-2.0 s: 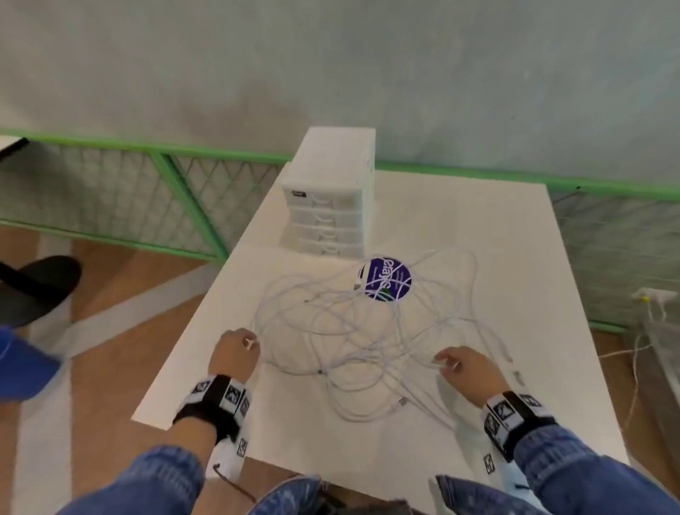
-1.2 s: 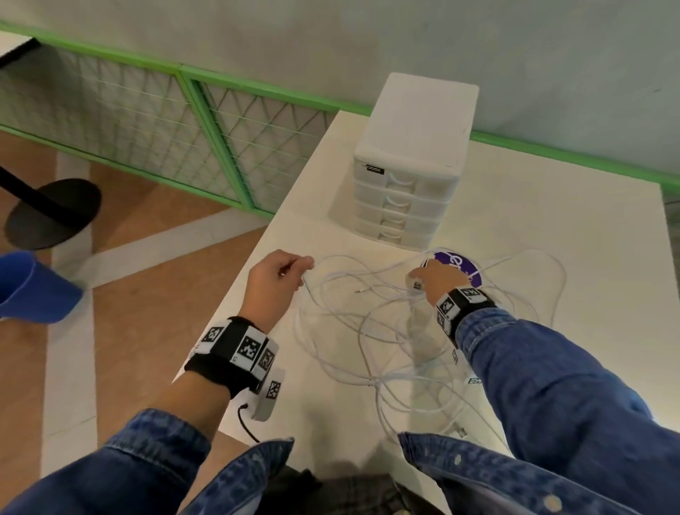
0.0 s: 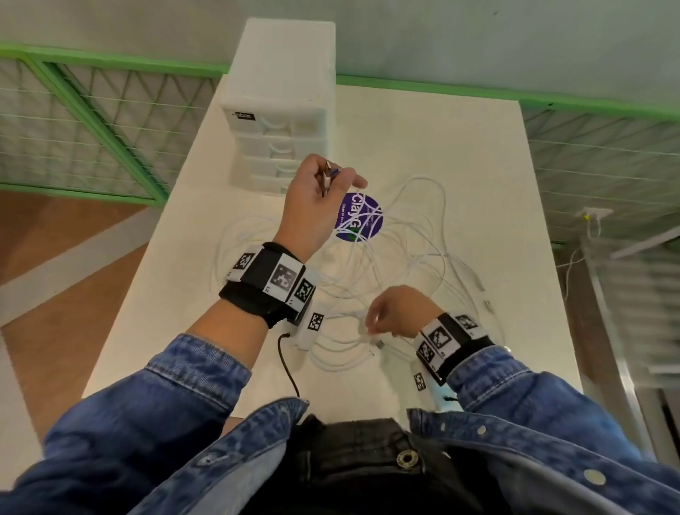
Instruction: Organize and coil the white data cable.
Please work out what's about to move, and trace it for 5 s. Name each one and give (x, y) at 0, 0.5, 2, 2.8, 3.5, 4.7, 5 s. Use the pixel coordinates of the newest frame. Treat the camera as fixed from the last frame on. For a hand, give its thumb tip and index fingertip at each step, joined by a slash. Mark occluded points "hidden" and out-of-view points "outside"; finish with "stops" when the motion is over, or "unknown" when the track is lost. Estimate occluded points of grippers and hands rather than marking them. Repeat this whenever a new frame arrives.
bunch of white data cables: (361, 271) (376, 279) (368, 281) (385, 289) (373, 271) (352, 242) (348, 255)
left hand: (346, 169)/(338, 175) (333, 176)/(344, 193) (371, 253)/(363, 256) (392, 245)/(394, 250) (391, 168)/(391, 159) (309, 118)/(274, 86) (328, 142)/(335, 131)
right hand: (367, 334)/(368, 328) (374, 339)/(373, 334) (394, 285)/(389, 267) (473, 301)/(473, 301) (391, 175)/(388, 165) (345, 169)/(331, 192) (340, 182)/(338, 207)

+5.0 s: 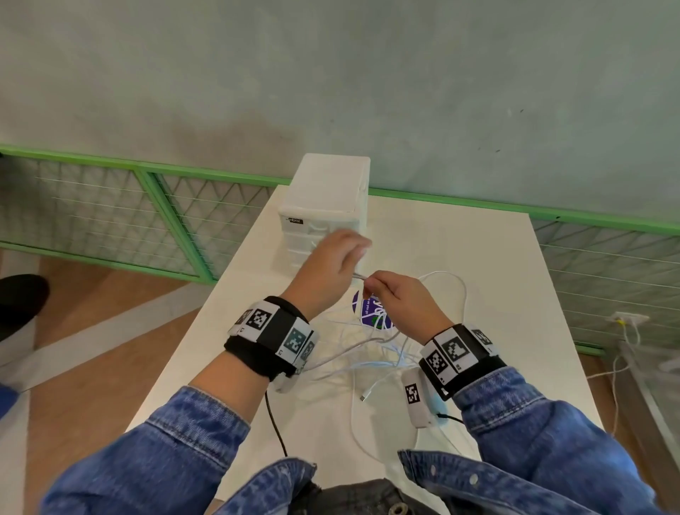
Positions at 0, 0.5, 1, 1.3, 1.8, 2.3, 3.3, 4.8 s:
bunch of white data cables: (372, 340) (374, 337) (392, 303) (400, 295) (393, 298) (393, 287) (385, 277) (391, 293)
left hand: (360, 247)/(365, 239) (374, 269)/(352, 296) (355, 188)/(331, 223) (324, 166)/(306, 213) (333, 173)/(314, 211) (355, 213)/(363, 246) (322, 210)/(340, 222) (354, 229)/(371, 263)
right hand: (368, 277)/(365, 297) (367, 284)/(376, 282) (389, 312)/(383, 310) (402, 304)/(399, 295) (386, 270)/(420, 220) (405, 203)/(389, 206) (382, 242)/(378, 235) (400, 233)/(387, 238)

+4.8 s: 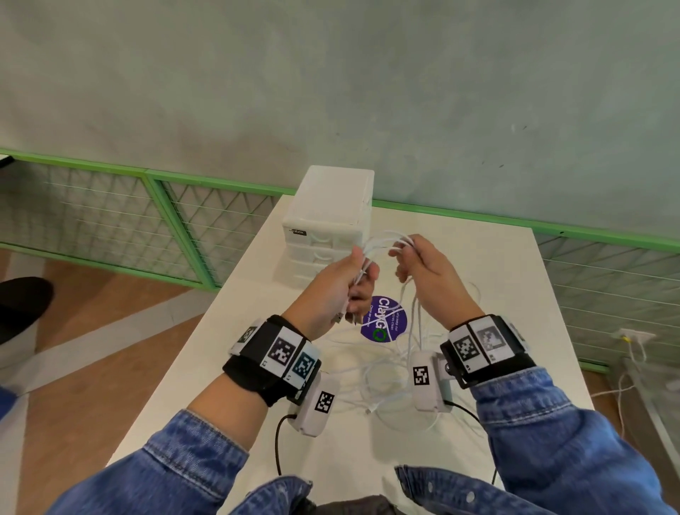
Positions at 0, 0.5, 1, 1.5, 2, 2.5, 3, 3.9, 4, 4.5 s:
bunch of white data cables: (393, 308) (389, 336) (372, 298) (345, 314) (367, 326) (395, 306) (371, 306) (373, 292) (366, 288) (366, 317)
left hand: (358, 243)/(373, 278) (398, 268)/(403, 295) (351, 187)/(371, 214) (292, 200)/(303, 217) (366, 267)/(342, 304) (322, 189)/(307, 232) (355, 207)/(331, 245) (351, 181)/(366, 226) (339, 177)/(360, 212) (360, 249)/(346, 277)
right hand: (403, 248)/(390, 253) (372, 294)/(369, 279) (360, 300)/(362, 322) (346, 317)/(349, 336) (386, 282)/(389, 288) (388, 339)/(396, 313) (371, 259)/(365, 240) (367, 302)/(364, 301) (364, 313)/(359, 316) (373, 294)/(357, 287)

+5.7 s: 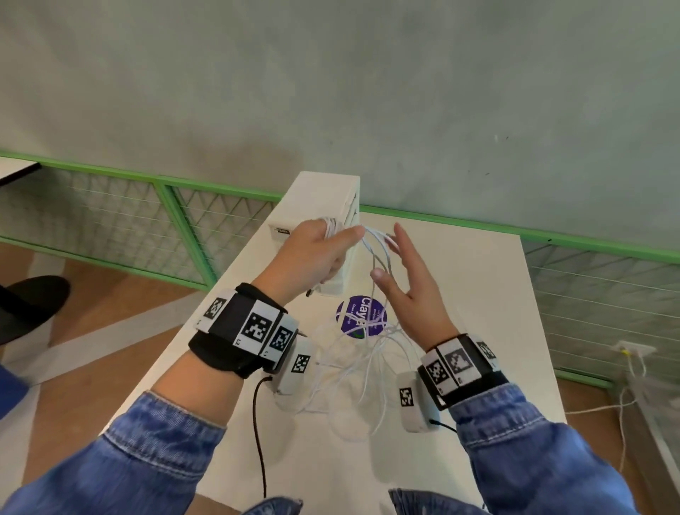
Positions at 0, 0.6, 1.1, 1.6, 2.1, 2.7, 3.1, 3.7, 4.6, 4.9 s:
bunch of white data cables: (370, 313) (341, 295) (332, 246) (306, 264) (341, 325) (353, 296) (334, 284) (337, 280) (326, 264) (307, 265)
left hand: (360, 226)/(330, 250) (342, 224)/(309, 254) (296, 142)/(309, 176) (269, 158)/(293, 177) (361, 293)/(334, 293) (323, 214)/(315, 235) (276, 181)/(272, 205) (345, 218)/(329, 241) (297, 170)/(315, 220) (253, 165)/(288, 190)
right hand: (373, 270)/(397, 227) (373, 213)/(360, 204) (339, 269)/(332, 282) (320, 287)/(316, 301) (354, 273)/(357, 281) (374, 307)/(383, 324) (420, 314)/(411, 334) (338, 260)/(362, 219) (331, 289)/(326, 301) (318, 307)/(308, 313)

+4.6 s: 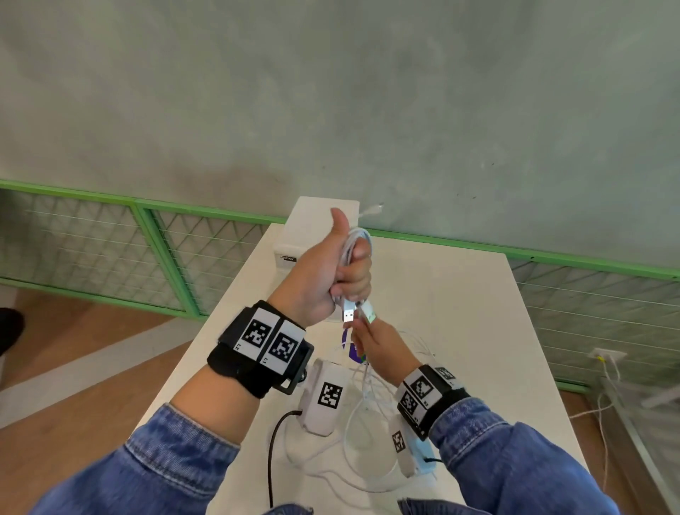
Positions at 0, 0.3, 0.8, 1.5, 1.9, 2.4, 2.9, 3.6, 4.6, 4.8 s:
bunch of white data cables: (356, 297) (334, 298) (338, 312) (367, 352) (369, 356) (369, 360) (366, 361) (356, 325) (367, 333) (377, 329)
left hand: (335, 206)/(358, 257) (283, 200)/(321, 224) (352, 251)/(347, 275) (389, 312)/(362, 339) (389, 319)/(356, 351) (371, 307)/(356, 340) (360, 321)/(340, 344) (350, 253)/(357, 299) (377, 302)/(352, 317) (375, 308)/(346, 306)
right hand: (353, 320)/(348, 332) (341, 339)/(330, 345) (339, 327)/(331, 331) (370, 314)/(361, 303) (371, 323)/(366, 318) (368, 320)/(362, 318) (370, 330)/(366, 320) (360, 332)/(352, 336) (387, 321)/(368, 318) (392, 324)/(400, 336)

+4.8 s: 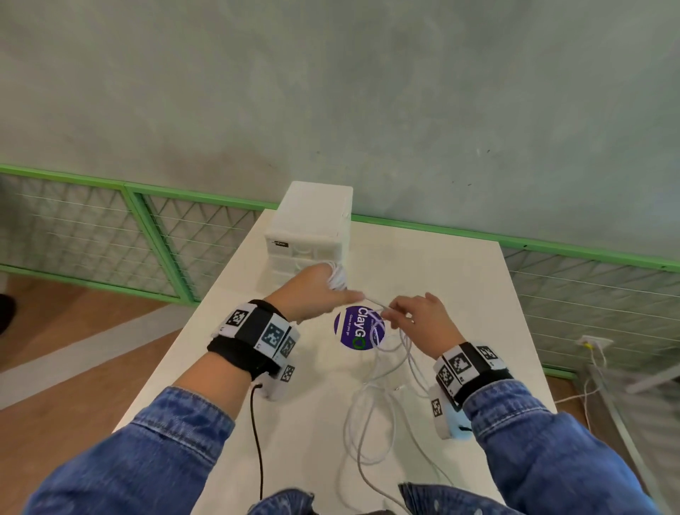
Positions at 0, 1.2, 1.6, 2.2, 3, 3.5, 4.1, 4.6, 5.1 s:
bunch of white data cables: (367, 313) (352, 276) (359, 307) (349, 277) (347, 306) (328, 285) (282, 267) (263, 280) (325, 299)
left hand: (365, 292)/(336, 290) (369, 224)/(340, 248) (367, 287)/(344, 314) (325, 195)/(359, 231) (364, 300)/(332, 310) (329, 277)/(297, 282) (274, 246)/(251, 268) (246, 256)/(230, 278) (317, 282)/(302, 290)
right hand: (382, 309)/(390, 321) (358, 278)/(357, 254) (404, 257)/(389, 258) (349, 331)/(341, 334) (375, 328)/(356, 328) (402, 336)/(383, 315) (389, 333)/(394, 316) (390, 358)/(401, 337) (370, 303)/(390, 252)

